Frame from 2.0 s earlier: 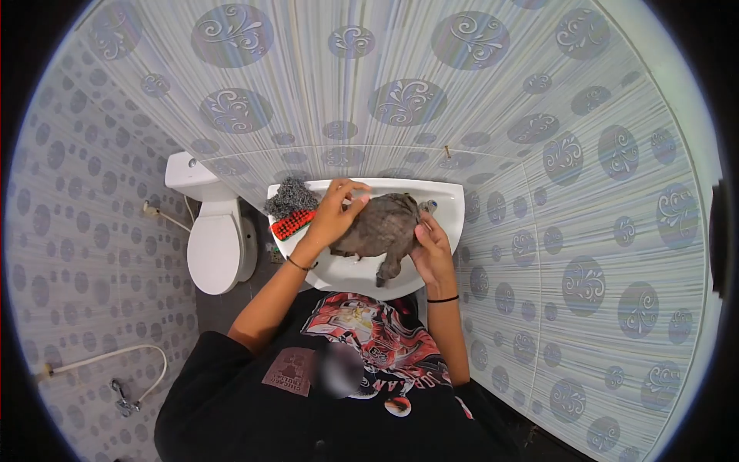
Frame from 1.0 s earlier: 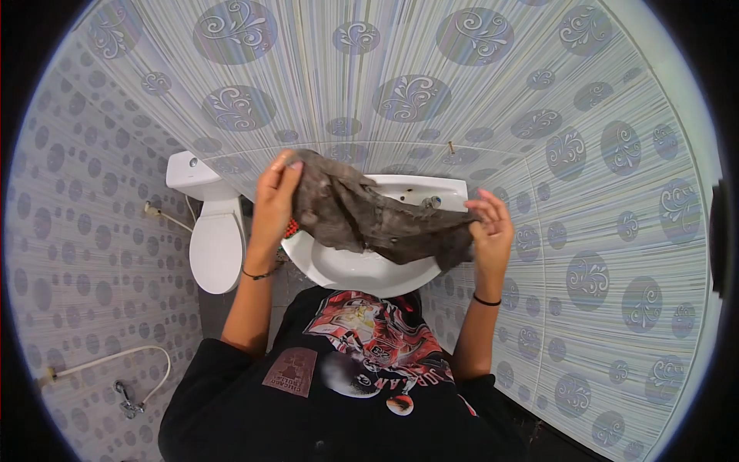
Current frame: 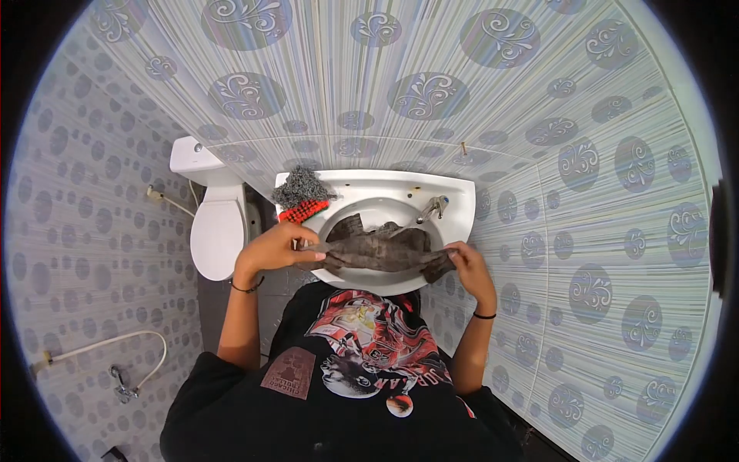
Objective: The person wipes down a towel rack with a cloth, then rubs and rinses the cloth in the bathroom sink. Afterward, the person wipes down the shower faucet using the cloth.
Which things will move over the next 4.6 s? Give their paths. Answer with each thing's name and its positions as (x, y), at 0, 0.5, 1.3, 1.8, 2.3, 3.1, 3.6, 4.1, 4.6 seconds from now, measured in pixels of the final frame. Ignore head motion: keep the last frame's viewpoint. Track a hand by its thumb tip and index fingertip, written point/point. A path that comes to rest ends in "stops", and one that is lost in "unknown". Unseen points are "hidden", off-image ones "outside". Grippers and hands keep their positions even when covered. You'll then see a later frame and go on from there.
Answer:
gray-brown cloth: (381, 248) (383, 230) (379, 240) (384, 242) (378, 239) (382, 233) (383, 225) (402, 233) (400, 227)
left hand: (322, 256)/(316, 250) (323, 247)/(319, 241) (325, 263)/(328, 259) (343, 237)/(339, 232) (356, 252)/(361, 230) (368, 224)/(380, 235) (396, 245)/(380, 215) (388, 250)/(394, 226) (398, 255)/(393, 219)
right hand: (455, 254)/(448, 249) (456, 252)/(453, 249) (437, 264)/(429, 259) (446, 242)/(444, 233) (393, 264)/(396, 229) (402, 226)/(394, 225) (415, 224)/(381, 220) (408, 226)/(402, 226) (403, 217)/(403, 214)

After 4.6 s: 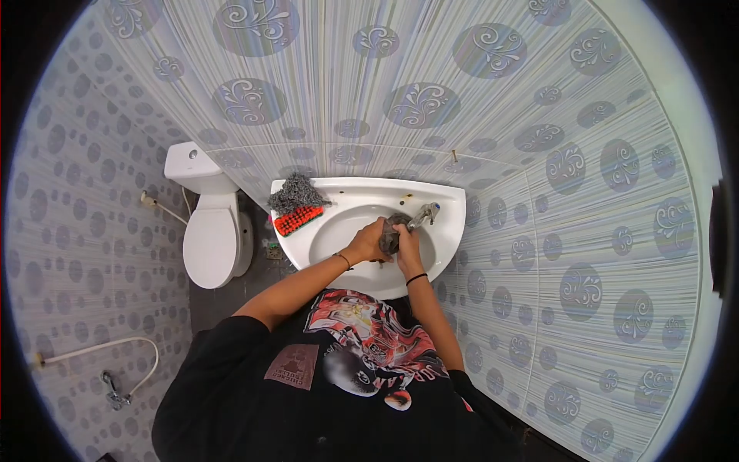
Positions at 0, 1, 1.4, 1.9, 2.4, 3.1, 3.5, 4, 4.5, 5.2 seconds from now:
gray-brown cloth: (393, 233) (388, 237) (389, 239) (385, 240) (383, 248) (387, 237) (388, 243) (382, 250) (389, 243) (391, 239)
left hand: (391, 261)/(385, 226) (389, 262)/(391, 242) (384, 251)/(377, 235) (366, 231)/(363, 241) (373, 243)/(375, 220) (394, 263)/(390, 231) (388, 262)/(391, 249) (393, 242)/(394, 252) (401, 259)/(399, 256) (391, 257)/(382, 250)
right hand: (395, 224)/(395, 221) (395, 222)/(396, 219) (415, 222)/(402, 218) (415, 220)/(403, 216) (398, 228)/(392, 225) (398, 219)/(390, 218) (399, 224)/(402, 217) (386, 225)/(386, 217) (396, 214)/(395, 215) (400, 214)/(398, 219)

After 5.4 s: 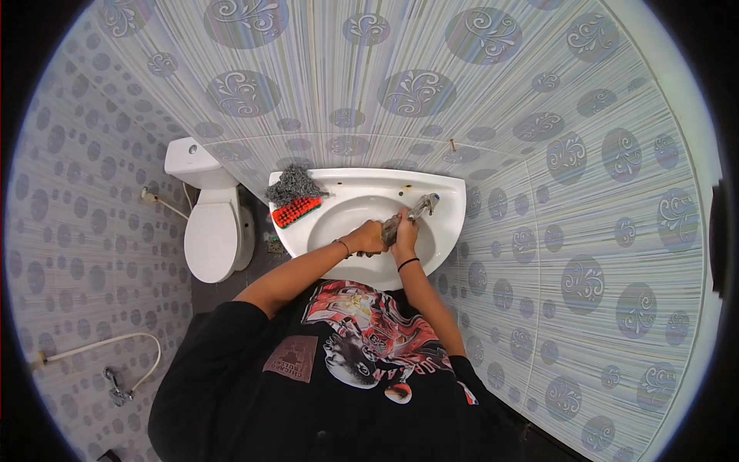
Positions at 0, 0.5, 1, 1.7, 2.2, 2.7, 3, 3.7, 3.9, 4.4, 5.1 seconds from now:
gray-brown cloth: (389, 231) (366, 220) (374, 219) (383, 231) (378, 235) (372, 231) (378, 232) (377, 243) (378, 244) (376, 236) (369, 235)
left hand: (387, 245)/(381, 239) (369, 243)/(365, 222) (374, 241)/(370, 219) (370, 244)/(375, 228) (383, 251)/(374, 245) (371, 251)/(376, 236) (367, 236)/(377, 221) (367, 244)/(376, 233) (369, 246)/(370, 240) (369, 245)/(374, 233) (365, 244)/(364, 237)
right hand: (403, 206)/(400, 211) (442, 219)/(445, 214) (422, 205)/(424, 205) (370, 223)/(382, 231) (381, 218)/(387, 224) (371, 230)/(377, 213) (401, 217)/(374, 225) (366, 256)/(371, 246) (371, 256)/(377, 246) (374, 245)/(379, 231) (377, 246)/(377, 230)

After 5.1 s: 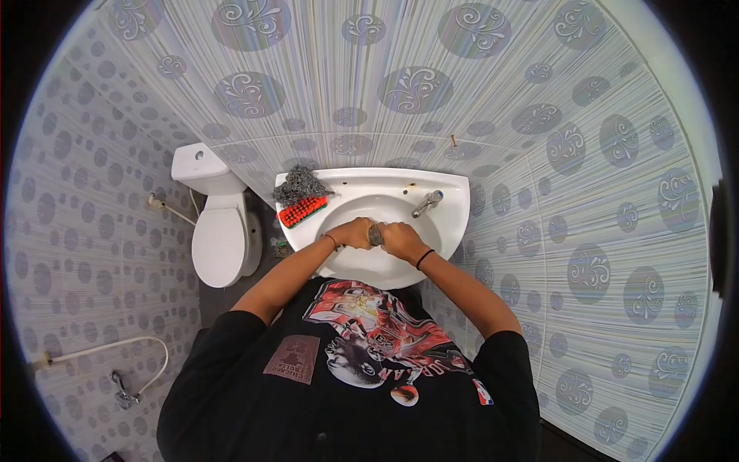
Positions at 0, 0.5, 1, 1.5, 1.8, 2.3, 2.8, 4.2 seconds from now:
gray-brown cloth: (375, 234) (378, 223) (365, 239) (314, 268) (220, 314) (150, 407) (139, 440) (119, 409)
left hand: (371, 243)/(370, 237) (373, 245)/(380, 220) (360, 239)/(354, 223) (300, 285)/(292, 258) (210, 322)/(214, 312) (159, 424)/(161, 423) (152, 445)/outside (120, 418)/(120, 421)
right hand: (383, 244)/(382, 229) (387, 232)/(391, 213) (365, 246)/(375, 228) (330, 266)/(328, 244) (229, 309)/(216, 295) (139, 389)/(129, 383) (118, 423)/(115, 425) (124, 399)/(115, 394)

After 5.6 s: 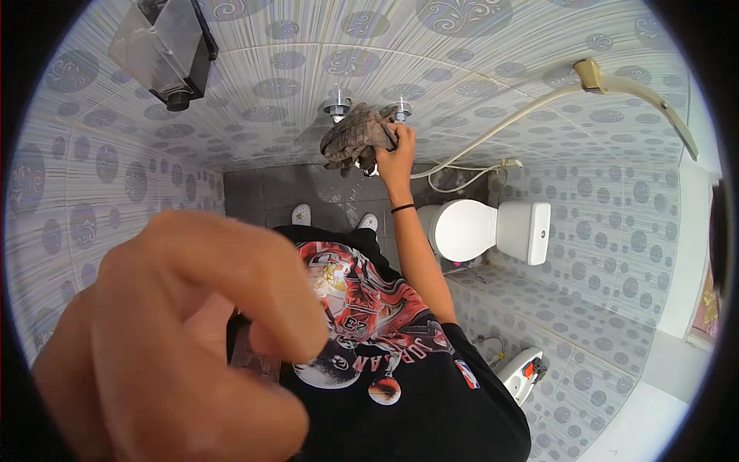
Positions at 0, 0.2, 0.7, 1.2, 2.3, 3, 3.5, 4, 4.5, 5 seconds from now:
gray-brown cloth: (358, 137) (357, 138) (371, 131) (375, 134) (355, 123) (297, 123) (352, 124) (362, 177) (371, 177) (386, 216)
left hand: outside/(264, 461) (172, 400)/(193, 365) (362, 145)/(363, 113) (373, 145)/(370, 117) (341, 130)/(345, 120) (326, 123)/(333, 110) (351, 128)/(361, 112) (358, 155)/(356, 142) (371, 175)/(371, 165) (383, 209)/(387, 196)
right hand: (378, 139)/(388, 126) (377, 140)/(388, 126) (384, 134)/(390, 119) (381, 142)/(389, 125) (402, 256)/(403, 257) (409, 243)/(409, 244) (406, 282)/(405, 282) (424, 259)/(423, 258) (435, 245)/(433, 246) (410, 217)/(408, 196)

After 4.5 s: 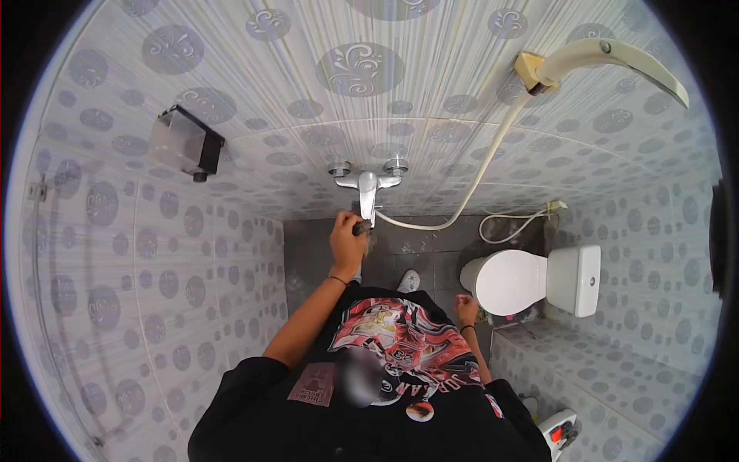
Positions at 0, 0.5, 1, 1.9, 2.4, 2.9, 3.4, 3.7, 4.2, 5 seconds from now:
gray-brown cloth: (361, 230) (382, 266) (381, 232) (387, 183) (415, 193) (414, 186) (395, 178) (394, 180) (423, 209) (415, 184)
left hand: (363, 228)/(360, 219) (379, 259)/(384, 247) (361, 219)/(356, 199) (367, 217)/(361, 197) (364, 218)/(360, 199) (364, 217)/(360, 202) (364, 216)/(361, 203) (362, 218)/(360, 205) (386, 215)/(381, 200) (399, 180)/(386, 169)
right hand: (459, 297)/(457, 297) (417, 268)/(417, 247) (372, 232)/(377, 224) (388, 189)/(396, 174) (419, 180)/(425, 181) (419, 169)/(422, 174) (397, 180)/(403, 168) (398, 175)/(412, 167) (428, 199)/(432, 189) (431, 174)/(437, 178)

